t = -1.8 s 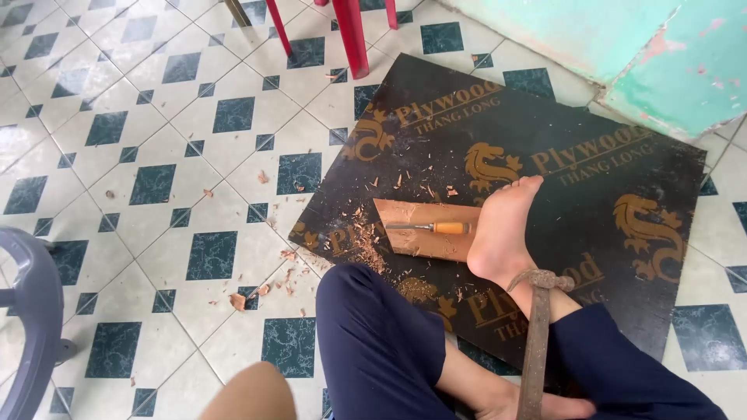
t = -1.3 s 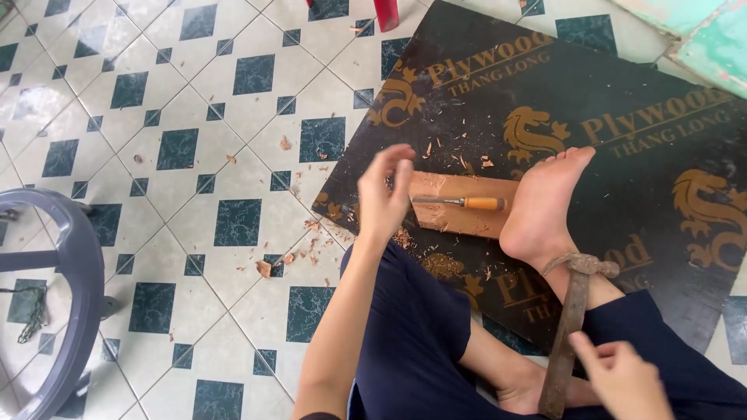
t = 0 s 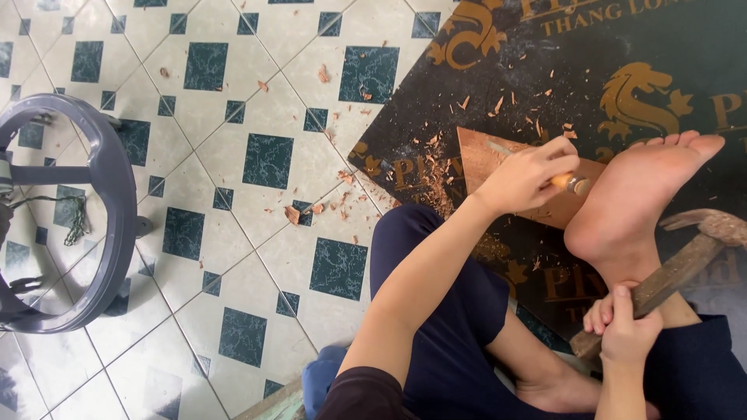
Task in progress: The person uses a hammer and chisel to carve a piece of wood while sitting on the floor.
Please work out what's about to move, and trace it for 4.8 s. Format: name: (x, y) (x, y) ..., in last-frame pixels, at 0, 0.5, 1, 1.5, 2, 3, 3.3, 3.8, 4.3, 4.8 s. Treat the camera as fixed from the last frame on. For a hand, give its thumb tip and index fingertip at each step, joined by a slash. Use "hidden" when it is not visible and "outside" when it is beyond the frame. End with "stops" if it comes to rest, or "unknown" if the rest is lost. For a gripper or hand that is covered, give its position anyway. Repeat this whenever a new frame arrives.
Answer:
chisel with orange wooden handle: (539, 170) (526, 168) (523, 169) (524, 161) (532, 169) (535, 162) (540, 168) (529, 168) stops
claw hammer with wooden handle: (665, 278) (655, 278) (631, 291) (619, 268) (660, 293) (644, 284) (640, 290) (606, 274) (598, 276) (606, 274)
left hand: (560, 186)/(568, 174) (558, 172)/(548, 170) (566, 173)/(548, 175) (564, 157)/(539, 169) (572, 181)/(547, 168) (571, 167)/(563, 157) (570, 175)/(551, 175) (551, 183)/(559, 175) (546, 186)/(552, 181) (542, 183)/(547, 177)
right hand: (620, 289)/(619, 287) (606, 289)/(605, 294) (588, 311)/(582, 325) (610, 293)/(575, 291) (618, 306)/(614, 293) (595, 300)/(590, 305) (592, 301)/(581, 315) (570, 289)/(564, 297) (564, 286)/(560, 287) (570, 282)/(567, 287)

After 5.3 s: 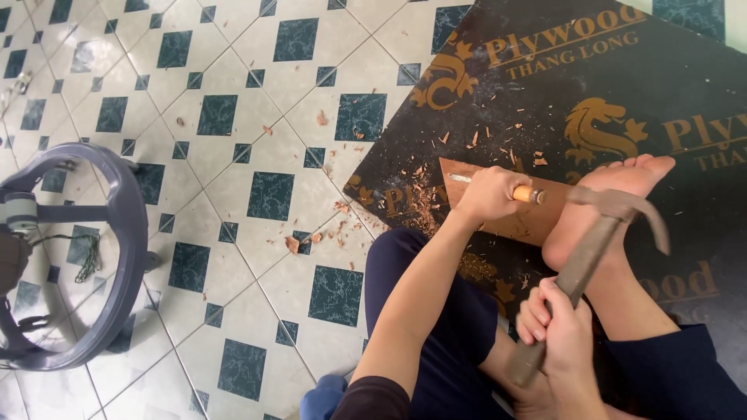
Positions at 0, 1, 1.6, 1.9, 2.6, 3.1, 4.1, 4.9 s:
chisel with orange wooden handle: (500, 188) (497, 183) (478, 175) (472, 175) (472, 178) (469, 183) (505, 201) (501, 190)
claw hammer with wooden handle: (578, 274) (575, 273) (594, 296) (618, 318) (630, 317) (608, 305) (591, 302) (580, 263)
left hand: (518, 198)/(524, 192) (512, 193)/(520, 190) (507, 174)/(514, 150) (486, 176)/(489, 171) (502, 178)/(492, 172) (504, 185)/(491, 175) (530, 200)/(528, 200) (521, 190)/(526, 184)
right hand: (544, 283)/(543, 288) (543, 285)/(539, 291) (562, 307)/(558, 309) (584, 326)/(581, 323) (639, 167)/(592, 159) (634, 182)/(600, 152) (561, 311)/(557, 316) (558, 276)/(557, 286)

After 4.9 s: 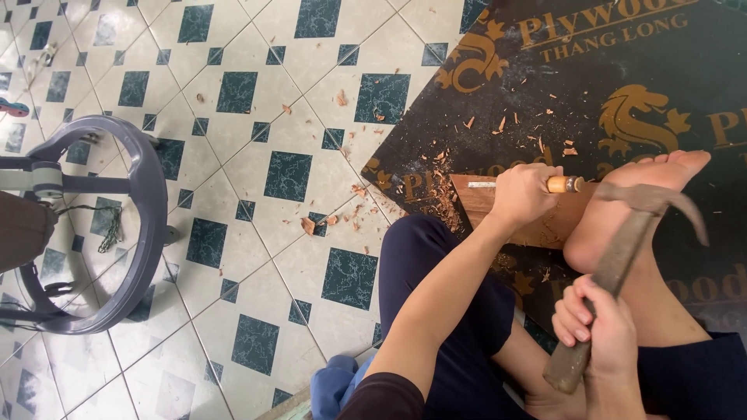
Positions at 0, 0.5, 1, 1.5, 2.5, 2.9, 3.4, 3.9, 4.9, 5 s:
chisel with orange wooden handle: (528, 184) (524, 186) (522, 185) (502, 171) (528, 193) (509, 185) (526, 189) stops
claw hammer with wooden handle: (613, 271) (611, 266) (613, 264) (607, 265) (600, 283) (606, 286) (614, 300) (607, 279) (597, 280) (617, 276)
left hand: (549, 186)/(556, 180) (545, 189)/(551, 184) (546, 188)/(546, 186) (525, 170)/(527, 170) (549, 201)/(553, 199) (534, 192)/(540, 187) (548, 199)/(553, 196) (549, 195)/(551, 194) (542, 191)/(548, 188) (544, 193)/(549, 189)
right hand: (587, 282)/(585, 294) (584, 274)/(583, 283) (583, 270)/(582, 285) (575, 272)/(576, 287) (576, 297)/(573, 299) (572, 299)/(569, 299) (580, 310)/(576, 313) (580, 295)/(578, 299) (579, 287)/(577, 291) (585, 283)/(584, 293)

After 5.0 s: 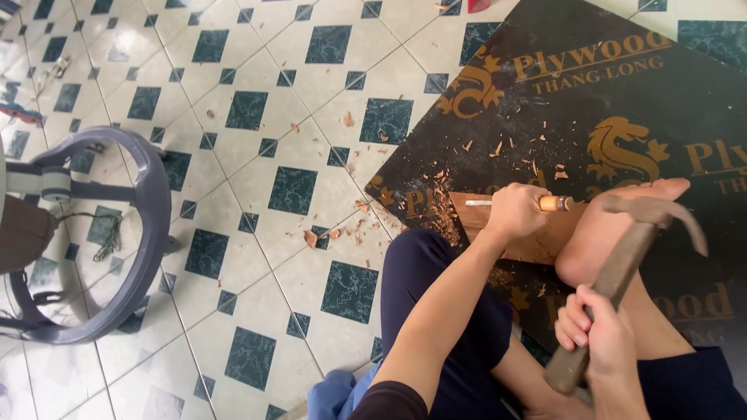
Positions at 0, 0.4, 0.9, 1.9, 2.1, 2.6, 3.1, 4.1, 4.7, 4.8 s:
chisel with orange wooden handle: (521, 203) (517, 202) (515, 203) (506, 204) (522, 214) (521, 212) (520, 212) (516, 212) (534, 212) (534, 211)
claw hammer with wooden handle: (610, 282) (595, 280) (594, 280) (588, 285) (616, 290) (627, 304) (585, 297) (602, 299) (641, 301) (608, 299)
left hand: (540, 210)/(544, 206) (538, 208)/(541, 206) (538, 207)/(540, 206) (533, 213)/(534, 209) (543, 221)/(545, 220) (542, 221)/(545, 220) (540, 218)/(541, 219) (541, 220)/(541, 218) (561, 218)/(557, 219) (557, 217)/(553, 217)
right hand: (582, 290)/(581, 299) (578, 284)/(577, 293) (575, 283)/(575, 294) (569, 294)/(564, 298) (586, 301)/(583, 297) (594, 314)/(593, 311) (554, 306)/(551, 306) (573, 308)/(570, 311) (599, 311)/(599, 310) (586, 309)/(584, 315)

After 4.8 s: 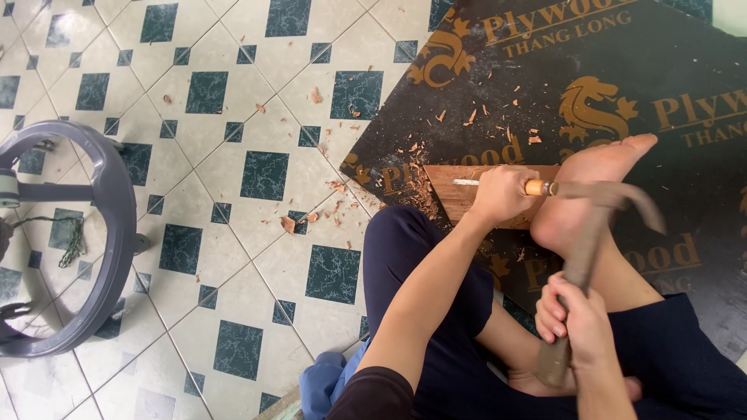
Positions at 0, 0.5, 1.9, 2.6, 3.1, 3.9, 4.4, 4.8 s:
chisel with orange wooden handle: (507, 186) (501, 178) (490, 181) (491, 185) (491, 178) (486, 176) (483, 180) (497, 184)
claw hammer with wooden handle: (580, 268) (573, 265) (571, 264) (609, 264) (648, 263) (664, 246) (605, 248) (606, 262)
left hand: (529, 189)/(526, 190) (523, 184)/(525, 181) (513, 188)/(512, 186) (513, 187)/(515, 184) (513, 182)/(516, 180) (506, 181)/(509, 179) (507, 186)/(510, 182) (517, 191)/(520, 189)
right hand: (560, 280)/(558, 285) (556, 277)/(554, 277) (560, 271)/(561, 285) (575, 277)/(572, 274) (598, 274)/(599, 277) (624, 260)/(621, 264) (579, 263)/(575, 259) (578, 280)/(579, 288)

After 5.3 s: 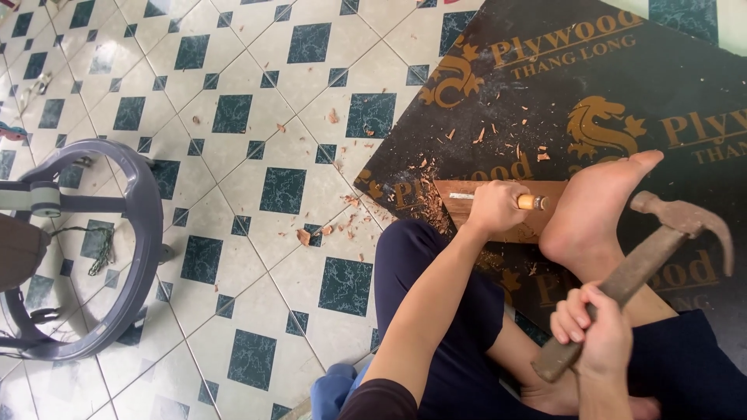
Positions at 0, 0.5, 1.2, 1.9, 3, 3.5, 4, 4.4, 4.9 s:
chisel with orange wooden handle: (498, 199) (496, 196) (497, 197) (498, 197) (516, 210) (526, 208) (529, 206) (522, 202) (516, 201)
claw hammer with wooden handle: (628, 276) (588, 275) (591, 276) (566, 275) (695, 362) (704, 332) (690, 331) (685, 330) (662, 295)
left hand: (522, 204)/(523, 201) (523, 204)/(519, 200) (523, 206)/(521, 204) (524, 204)/(520, 204) (550, 210)/(531, 218) (554, 209)/(561, 197) (554, 213)/(552, 202) (545, 209)/(542, 203) (544, 205)/(541, 203)
right hand: (585, 288)/(585, 296) (555, 286)/(552, 287) (563, 287)/(562, 287) (550, 291)/(546, 287) (720, 319)/(707, 324) (695, 312)/(685, 322) (689, 312)/(680, 321) (683, 311)/(674, 321) (625, 300)/(623, 315)

